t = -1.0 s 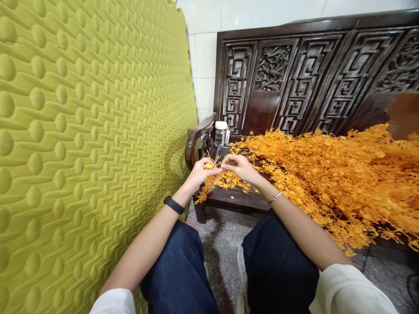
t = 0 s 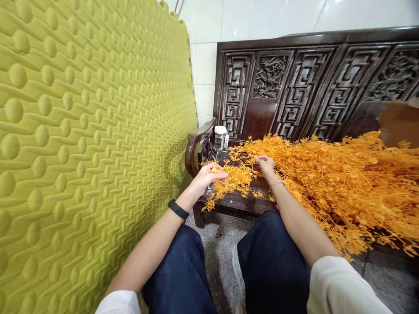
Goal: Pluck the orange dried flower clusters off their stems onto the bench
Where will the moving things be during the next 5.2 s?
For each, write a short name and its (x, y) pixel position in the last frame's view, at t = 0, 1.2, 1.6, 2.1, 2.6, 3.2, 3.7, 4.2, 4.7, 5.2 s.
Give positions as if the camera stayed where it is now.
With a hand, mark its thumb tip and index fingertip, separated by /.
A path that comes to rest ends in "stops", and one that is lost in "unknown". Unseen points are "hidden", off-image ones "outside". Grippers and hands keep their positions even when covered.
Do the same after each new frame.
orange dried flower stem: (216, 188) (204, 182) (217, 183) (212, 193) (208, 200) (206, 203) (206, 199) (208, 202) (206, 199) (214, 198)
left hand: (231, 175)/(223, 171) (208, 155)/(214, 172) (222, 172)/(220, 165) (221, 169)/(218, 178) (216, 169)/(213, 178) (217, 175)/(212, 180) (219, 174)/(215, 179) (212, 172)/(207, 174) (218, 172)/(209, 173) (225, 169)/(222, 172)
right hand: (255, 156)/(258, 157) (223, 160)/(226, 162) (226, 161)/(227, 160) (228, 157)/(230, 159) (264, 143)/(264, 149) (237, 164)/(241, 157) (216, 170)/(221, 168) (240, 160)/(244, 158) (215, 173)/(217, 175) (220, 164)/(227, 164)

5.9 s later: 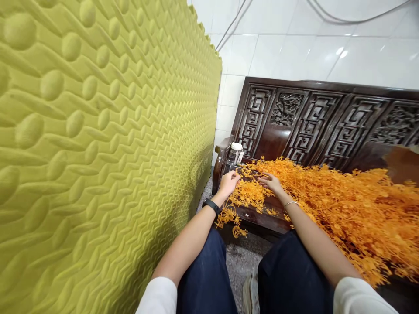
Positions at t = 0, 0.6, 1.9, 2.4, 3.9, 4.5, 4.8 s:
orange dried flower stem: (229, 208) (239, 205) (233, 206) (237, 194) (238, 190) stops
left hand: (240, 176)/(239, 179) (252, 180)/(246, 180) (243, 180)/(246, 184) (246, 177)/(242, 175) (248, 189)/(240, 169) (255, 178)/(244, 182) (253, 176)/(241, 180)
right hand: (257, 177)/(260, 174) (245, 177)/(247, 177) (257, 173)/(265, 171) (249, 176)/(243, 179) (254, 178)/(253, 174) (251, 172)/(254, 172) (251, 170)/(253, 170)

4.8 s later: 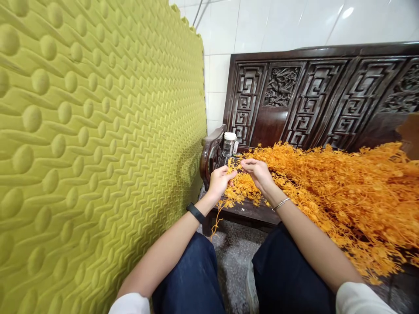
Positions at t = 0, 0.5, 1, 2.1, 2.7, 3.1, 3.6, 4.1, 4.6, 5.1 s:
orange dried flower stem: (227, 188) (229, 187) (227, 197) (223, 195) (224, 198) (222, 193) (224, 198) (228, 193) stops
left hand: (241, 171)/(229, 177) (241, 170)/(230, 176) (238, 175)/(229, 180) (235, 178)/(236, 180) (243, 181)/(236, 188) (232, 176)/(236, 173) (239, 186)/(238, 187) (239, 180)/(237, 184) (244, 174)/(238, 180) (245, 179)/(238, 185)
right hand: (239, 164)/(242, 163) (239, 163)/(242, 160) (271, 155)/(275, 153) (239, 172)/(235, 170) (269, 157)/(272, 156) (263, 156)/(264, 155) (240, 179)/(234, 170) (243, 167)/(245, 166) (246, 165)/(252, 163) (254, 162)/(261, 159)

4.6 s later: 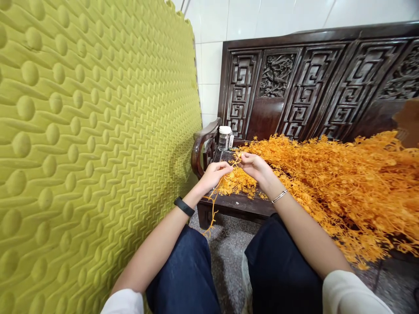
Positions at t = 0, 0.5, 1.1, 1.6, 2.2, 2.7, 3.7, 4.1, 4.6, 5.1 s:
orange dried flower stem: (221, 186) (222, 187) (214, 197) (220, 193) (217, 194) (220, 200) (224, 198) (226, 197) (225, 194) (240, 192)
left hand: (235, 169)/(229, 175) (236, 173)/(229, 180) (222, 174)/(220, 175) (226, 172)/(223, 173) (227, 172)/(225, 176) (232, 171)/(226, 182) (228, 167)/(232, 169) (237, 177)/(233, 171) (239, 171)/(237, 173) (249, 160)/(247, 163)
right hand: (238, 159)/(244, 157) (246, 156)/(254, 152) (254, 160)/(256, 157) (225, 173)/(225, 172) (228, 163)/(235, 163) (248, 152)/(253, 152) (233, 171)/(233, 168) (234, 166)/(237, 165) (240, 159)/(243, 161) (251, 148)/(253, 150)

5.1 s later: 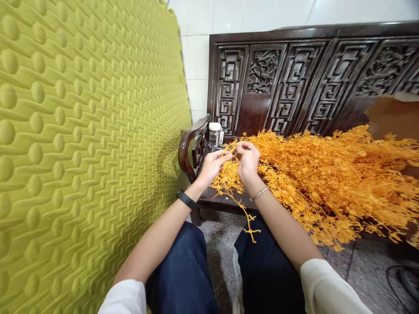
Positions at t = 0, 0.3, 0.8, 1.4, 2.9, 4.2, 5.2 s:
orange dried flower stem: (227, 188) (228, 190) (210, 196) (212, 181) (224, 180) (227, 203) (214, 182)
left hand: (234, 156)/(233, 159) (236, 154)/(233, 158) (218, 160)/(216, 165) (208, 168)/(205, 155) (228, 179)/(226, 170) (222, 187)/(229, 158) (219, 177)/(219, 155)
right hand: (237, 144)/(239, 146) (239, 140)/(240, 142) (266, 128)/(260, 134) (234, 159)/(236, 156) (224, 165)/(223, 160) (258, 151)/(237, 137) (221, 184)/(217, 174)

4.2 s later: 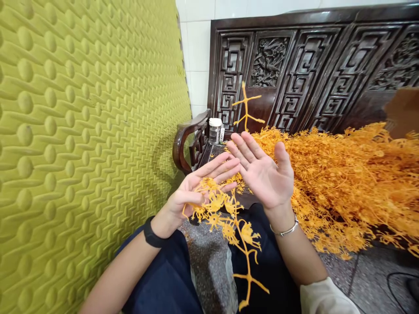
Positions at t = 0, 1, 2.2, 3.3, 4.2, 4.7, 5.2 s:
orange dried flower stem: (221, 209) (209, 183) (216, 175) (202, 194) (165, 185) (175, 178) (198, 165)
left hand: (216, 191)/(227, 155) (215, 177)/(216, 152) (221, 162)/(223, 164) (209, 171)/(210, 171) (150, 162)/(148, 164) (163, 159)/(162, 158) (208, 164)/(203, 158)
right hand: (260, 149)/(236, 132) (217, 186)/(213, 174) (225, 148)/(226, 151) (230, 161)/(229, 156) (231, 165)/(232, 164) (226, 160)/(227, 161) (203, 169)/(209, 168)

